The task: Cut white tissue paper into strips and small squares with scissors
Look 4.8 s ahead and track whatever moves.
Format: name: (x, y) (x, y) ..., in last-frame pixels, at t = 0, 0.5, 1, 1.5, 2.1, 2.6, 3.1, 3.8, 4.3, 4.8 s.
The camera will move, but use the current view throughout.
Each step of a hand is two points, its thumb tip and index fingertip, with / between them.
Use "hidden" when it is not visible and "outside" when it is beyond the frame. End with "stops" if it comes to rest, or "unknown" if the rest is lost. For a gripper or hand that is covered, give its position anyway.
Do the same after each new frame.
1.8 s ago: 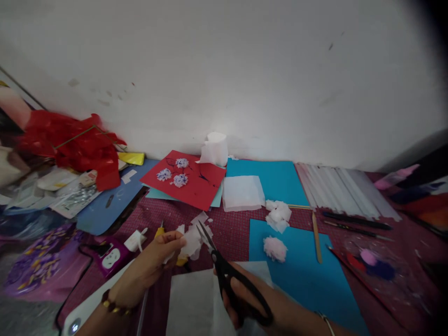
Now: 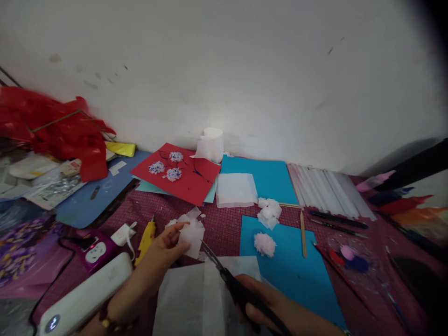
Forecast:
black-handled scissors: (235, 286) (234, 284) (236, 289) (239, 292) (235, 288) (233, 282) (243, 270) (238, 270) (242, 267) (251, 278)
folded white tissue piece: (192, 238) (188, 237) (189, 240) (197, 251) (201, 254) (201, 255) (198, 229) (208, 235) (205, 244) (200, 258)
left hand: (193, 241)/(190, 225) (191, 241)/(191, 236) (192, 249)/(190, 245) (201, 257)/(195, 260) (203, 259)/(197, 262) (202, 255)/(195, 260) (197, 233)/(189, 234) (213, 240)/(208, 236) unknown
right hand: (245, 313)/(234, 305) (244, 308)/(238, 313) (245, 313)/(233, 307) (241, 322)/(229, 301) (240, 320)/(225, 288) (234, 307)/(226, 285) (251, 284)/(233, 281) (245, 289)/(231, 281) (238, 283)/(229, 267) (284, 284)/(242, 302)

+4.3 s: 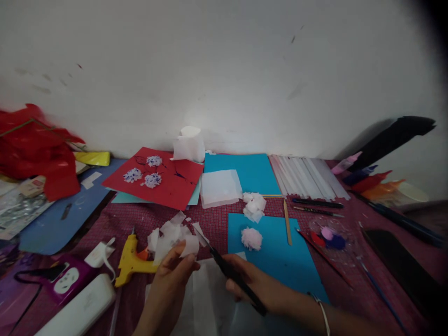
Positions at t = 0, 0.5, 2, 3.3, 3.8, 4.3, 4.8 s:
black-handled scissors: (227, 269) (234, 280) (224, 283) (213, 270) (213, 266) (212, 262) (212, 284)
folded white tissue piece: (186, 253) (178, 270) (182, 252) (174, 238) (174, 239) hidden hidden
right hand: (222, 288)/(216, 270) (265, 282)/(228, 306) (226, 316)/(218, 294) (220, 289)/(211, 285) (208, 281)/(208, 274) (223, 262)/(207, 279) (243, 274)/(203, 308)

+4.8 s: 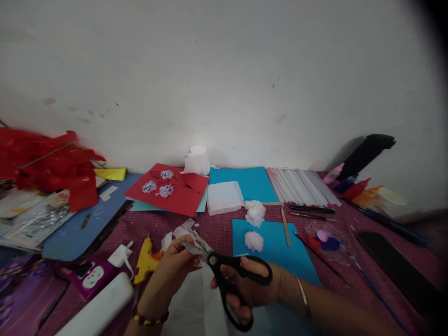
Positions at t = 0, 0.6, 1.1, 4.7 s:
black-handled scissors: (221, 266) (227, 285) (258, 331) outside
left hand: (199, 247)/(192, 248) (200, 259)/(194, 257) (234, 311)/(230, 296) unknown
right hand: (245, 255)/(215, 287) (256, 271)/(218, 308) (300, 321)/outside outside

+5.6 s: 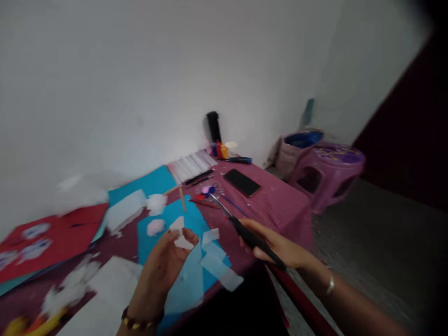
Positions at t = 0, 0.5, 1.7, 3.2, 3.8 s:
black-handled scissors: (242, 231) (135, 276) (76, 275) (66, 287) (40, 292)
white tissue strip: (181, 235) (66, 285) (48, 286) outside (3, 295)
left hand: (181, 231)/(181, 233) (71, 285)/(80, 296) (49, 291)/(52, 302) outside (10, 295)/(10, 301)
right hand: (248, 254)/(232, 226) (132, 301)/(130, 280) (65, 277)/(88, 284) (63, 286)/(79, 297) (17, 302)/(60, 301)

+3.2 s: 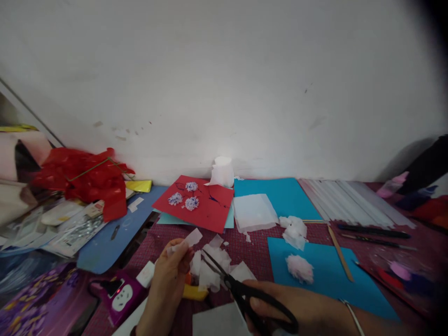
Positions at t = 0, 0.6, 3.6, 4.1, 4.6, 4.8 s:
black-handled scissors: (240, 292) (229, 283) hidden hidden hidden outside
white tissue strip: outside outside outside outside (375, 335) (270, 308)
left hand: (191, 244)/(182, 244) (196, 248)/(193, 251) unknown
right hand: (253, 303)/(243, 312) (230, 297)/(233, 302) unknown

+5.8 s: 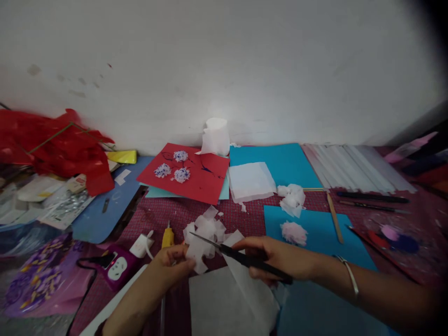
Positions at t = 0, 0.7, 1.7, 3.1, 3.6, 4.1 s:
black-handled scissors: (238, 256) (238, 261) (236, 257) (232, 251) (233, 255) outside
white tissue strip: (197, 250) (190, 242) (191, 244) (191, 237) hidden hidden
left hand: (200, 260)/(198, 264) (193, 243)/(187, 252) (193, 249)/(184, 254) (195, 243)/(191, 247) (192, 249)/(198, 227) unknown
right hand: (248, 280)/(229, 257) (251, 293)/(222, 256) (244, 279)/(224, 256) (238, 263)/(228, 256) (255, 252)/(230, 269) unknown

